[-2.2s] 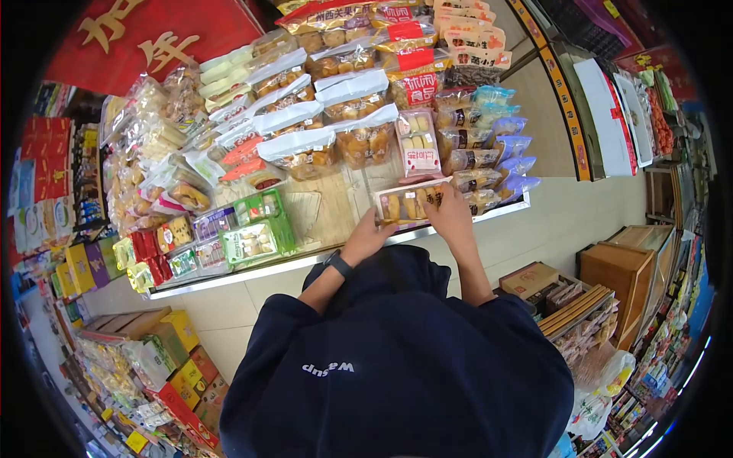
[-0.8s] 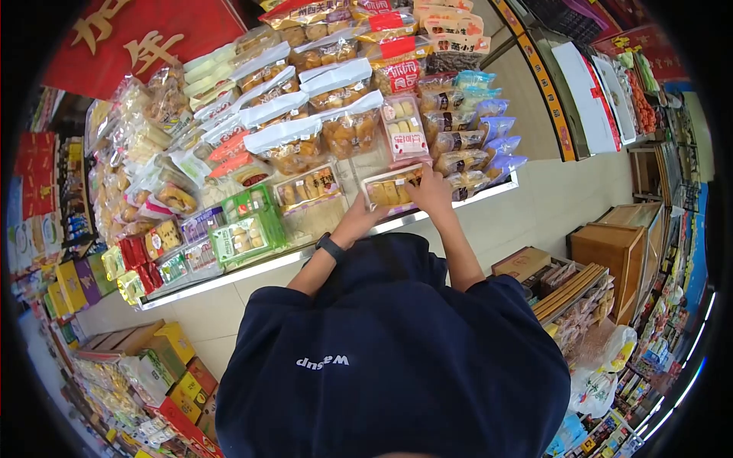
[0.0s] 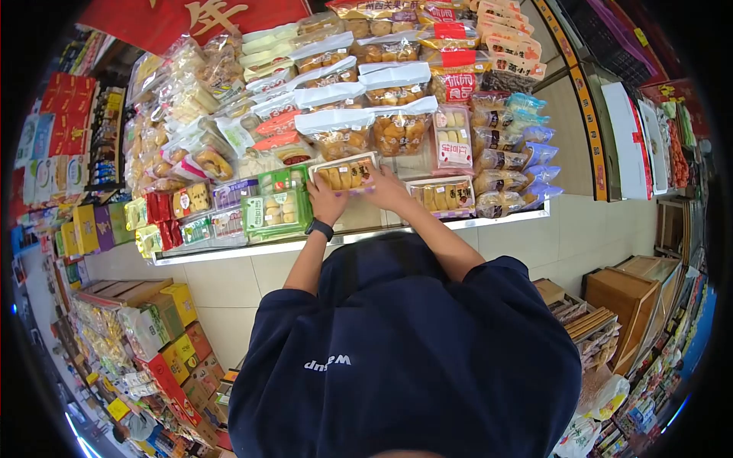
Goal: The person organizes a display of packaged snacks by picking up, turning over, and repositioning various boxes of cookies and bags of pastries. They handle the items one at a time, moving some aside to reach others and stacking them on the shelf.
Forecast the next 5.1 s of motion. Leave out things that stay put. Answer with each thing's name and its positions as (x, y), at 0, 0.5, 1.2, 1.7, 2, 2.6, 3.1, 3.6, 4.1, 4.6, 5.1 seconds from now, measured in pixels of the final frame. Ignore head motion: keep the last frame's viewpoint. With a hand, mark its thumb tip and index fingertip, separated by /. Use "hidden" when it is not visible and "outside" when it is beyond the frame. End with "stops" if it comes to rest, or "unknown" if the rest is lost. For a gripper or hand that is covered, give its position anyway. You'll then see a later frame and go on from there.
white-rimmed box of golden cookies: (441, 195) (435, 196) (345, 170) (347, 170) (340, 170) (340, 170) hidden hidden hidden hidden hidden
white-rimmed box of golden cookies: hidden hidden (442, 199) (442, 199) (435, 198) (374, 183) (342, 167) (343, 166) (343, 166) hidden hidden
purple box of golden cookies: hidden hidden hidden hidden hidden (441, 200) (441, 200) (434, 196) (404, 199) (333, 165) (337, 165)
left hand: (345, 191)/(313, 171) (401, 214)/(381, 186) (339, 187)/(319, 175) (357, 197)/(330, 172) (418, 215)/(409, 201) (351, 203)/(344, 186) (329, 190)/(310, 176) (424, 213)/(419, 205) (388, 219)/(377, 202) (323, 188)/(300, 172) (332, 193)/(301, 171)
right hand: (365, 192)/(370, 165) (448, 197)/(464, 187) (362, 179)/(368, 159) (408, 192)/(418, 175) (443, 204)/(458, 191) (394, 195)/(405, 171) (382, 191)/(390, 163) (438, 199)/(457, 186) (418, 205)/(428, 186) (352, 176)/(364, 153) (360, 189)/(373, 156)

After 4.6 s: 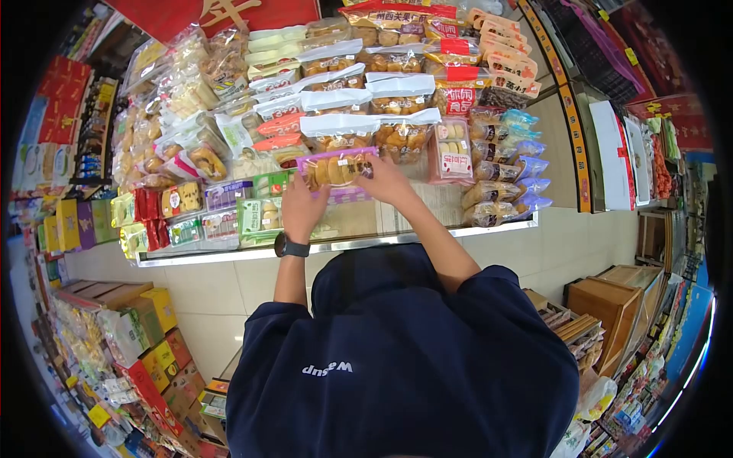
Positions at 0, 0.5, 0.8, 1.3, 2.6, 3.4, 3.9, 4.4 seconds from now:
pink box of round pastries: (454, 149) (454, 149) (454, 149) (462, 143) (360, 217) (362, 219) hidden hidden
pink box of round pastries: hidden hidden hidden hidden (460, 148) (438, 172) (368, 224) (351, 221)
left hand: (327, 191)/(304, 174) (334, 197)/(304, 173) (340, 194)/(314, 168) (471, 171)/(451, 154) (348, 223)/(357, 201) (442, 206)/(429, 189) (350, 227)/(347, 223) (347, 231)/(320, 217)
right hand: (357, 181)/(369, 159) (364, 194)/(378, 162) (419, 201)/(430, 181) (478, 213)/(477, 201) (456, 198)/(458, 176) (429, 191)/(437, 176) (391, 221)/(386, 212) (398, 204)/(403, 190)

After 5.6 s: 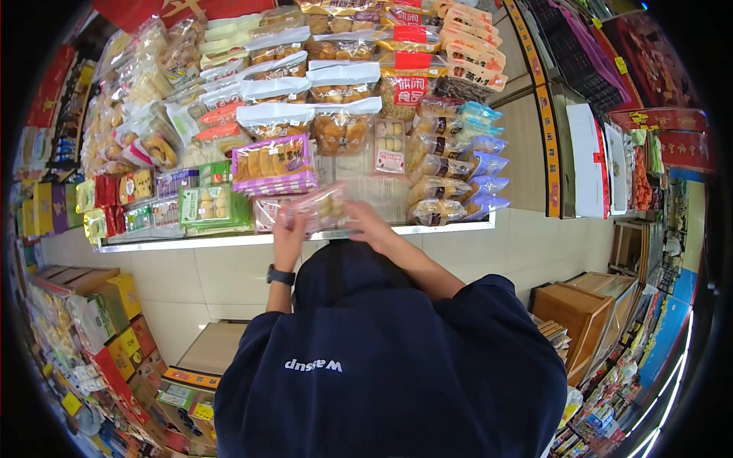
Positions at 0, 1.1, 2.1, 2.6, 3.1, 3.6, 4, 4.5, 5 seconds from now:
pink box of round pastries: (316, 210) (281, 213) hidden hidden hidden hidden hidden hidden hidden
pink box of round pastries: (389, 147) (352, 196) (275, 210) (285, 207) stops
clear pastry bag with brown label: (438, 212) (438, 212) (438, 212) (434, 210) (414, 215) (335, 163) stops
clear pastry bag with brown label: (440, 189) (440, 189) (440, 189) (440, 189) (440, 189) (438, 191) (432, 200) (364, 184) (362, 169)
left hand: (304, 215)/(300, 206) (356, 225)/(336, 198) (271, 223)/(244, 208) (294, 207)/(276, 188) (406, 230)/(408, 208) (338, 179)/(325, 170) (335, 180)/(324, 170) (338, 181)/(328, 173) (364, 196)/(354, 186)
right hand: (344, 205)/(352, 203) (357, 207)/(349, 204) (308, 223)/(303, 204) (449, 210)/(455, 201) (428, 218)/(429, 213) (442, 194)/(450, 178) (443, 199)/(441, 192) (384, 182)/(378, 181) (379, 171)/(369, 156)

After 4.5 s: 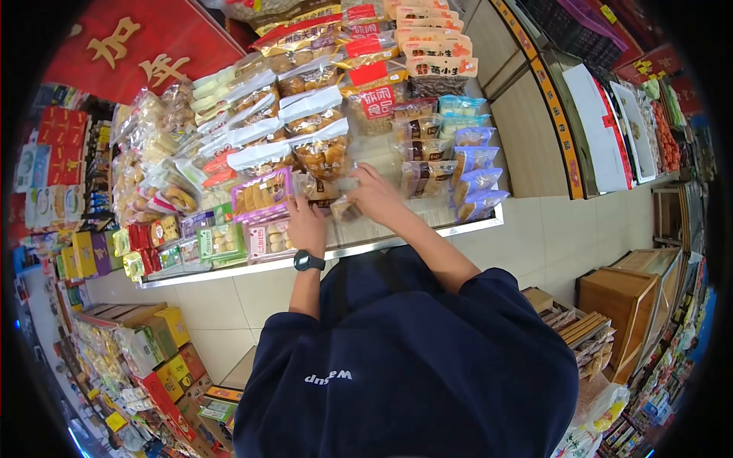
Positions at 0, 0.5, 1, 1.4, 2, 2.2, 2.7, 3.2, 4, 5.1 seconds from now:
clear pastry bag with brown label: (347, 204) (341, 189) (338, 195) (332, 192) stops
clear pastry bag with brown label: (428, 177) (428, 177) (423, 182) (359, 201) (352, 191) stops
clear pastry bag with brown label: (424, 150) (424, 150) (424, 150) (424, 150) (413, 159) (413, 170) (377, 188) (373, 194) stops
clear pastry bag with brown label: (418, 128) (418, 128) (418, 128) (418, 128) (418, 128) (418, 128) (418, 128) (418, 128) (399, 203) (399, 196)
red-topped snack pack: (415, 109) (415, 109) (415, 109) (415, 109) (415, 109) (415, 109) (415, 109) (415, 109) (415, 109) (424, 154)
left hand: (316, 206)/(305, 200) (342, 215)/(331, 208) (335, 208)/(330, 214) (335, 205)/(328, 210) (348, 205)/(332, 208) (355, 206)/(342, 209) (357, 207)/(346, 213) (373, 214)/(354, 215) (368, 215)/(360, 221) (367, 223)/(361, 226)
right hand: (357, 199)/(352, 199) (352, 189)/(337, 178) (425, 184)/(421, 171) (364, 201)/(356, 196) (423, 156)/(418, 141) (416, 166)/(413, 160) (384, 199)/(380, 198) (404, 161)/(396, 147) (402, 211)/(398, 209) (433, 165)/(431, 163)

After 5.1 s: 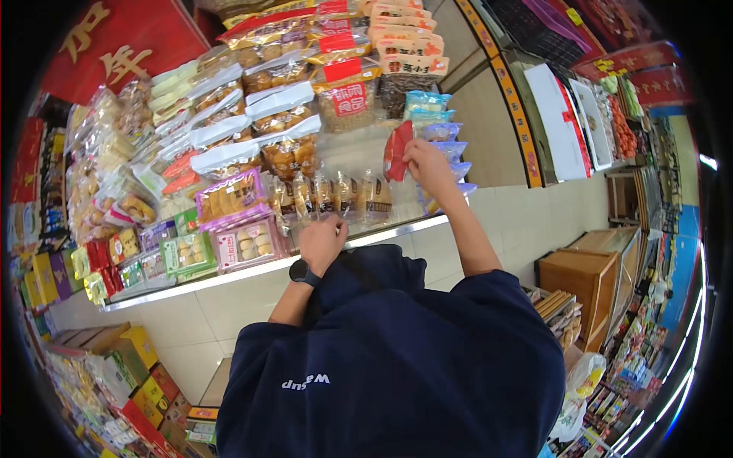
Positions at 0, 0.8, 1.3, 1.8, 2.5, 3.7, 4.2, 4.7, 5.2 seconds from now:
red-topped snack pack: (400, 151) (406, 196) (463, 181) stops
lavender pastry bag: (458, 194) (458, 194) (483, 191) (474, 182) (375, 124) (369, 112) stops
lavender pastry bag: (457, 172) (457, 172) (457, 172) (457, 172) (457, 172) (407, 134) (396, 136) (390, 129) (390, 129)
lavender pastry bag: (450, 152) (450, 152) (450, 152) (450, 152) (450, 152) (450, 152) (450, 152) (447, 150) (447, 138)
left hand: (346, 223)/(339, 226) (372, 235)/(365, 237) (461, 197)/(459, 182) (458, 191)/(450, 168) (363, 124)/(356, 107) (391, 142)/(386, 114) (383, 138)/(385, 117) (450, 170)/(454, 149) (431, 145)/(438, 119)
right hand: (410, 162)/(409, 160) (400, 214)/(398, 209) (462, 234)/(459, 230) (474, 229)/(470, 223) (476, 225)/(474, 217) (462, 225)/(458, 216) (468, 227)/(463, 217) (464, 227)/(460, 217) (459, 224)/(455, 215)

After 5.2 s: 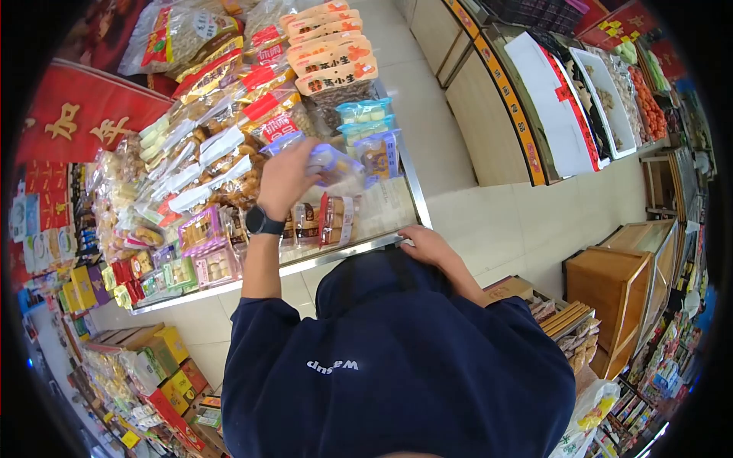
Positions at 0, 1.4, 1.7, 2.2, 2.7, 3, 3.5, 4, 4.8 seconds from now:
lavender pastry bag: (333, 165) (297, 182) stops
lavender pastry bag: (374, 156) (383, 163) (372, 168) (327, 157) (321, 141) (318, 148) stops
left hand: (318, 176)/(318, 147) (381, 169)/(377, 150) (373, 176)/(362, 154) (322, 148)/(297, 121) (332, 144)/(316, 117) (365, 142)/(358, 114) (363, 199)/(351, 175) (349, 226)/(325, 197) (344, 240)/(320, 217)
right hand: (403, 246)/(402, 234) (409, 250)/(408, 238) (401, 248)/(400, 237) (398, 247)/(397, 237) (409, 251)/(408, 240) (410, 251)/(408, 241) (409, 248)/(408, 238) (403, 245)/(402, 234) (380, 143)/(378, 118)

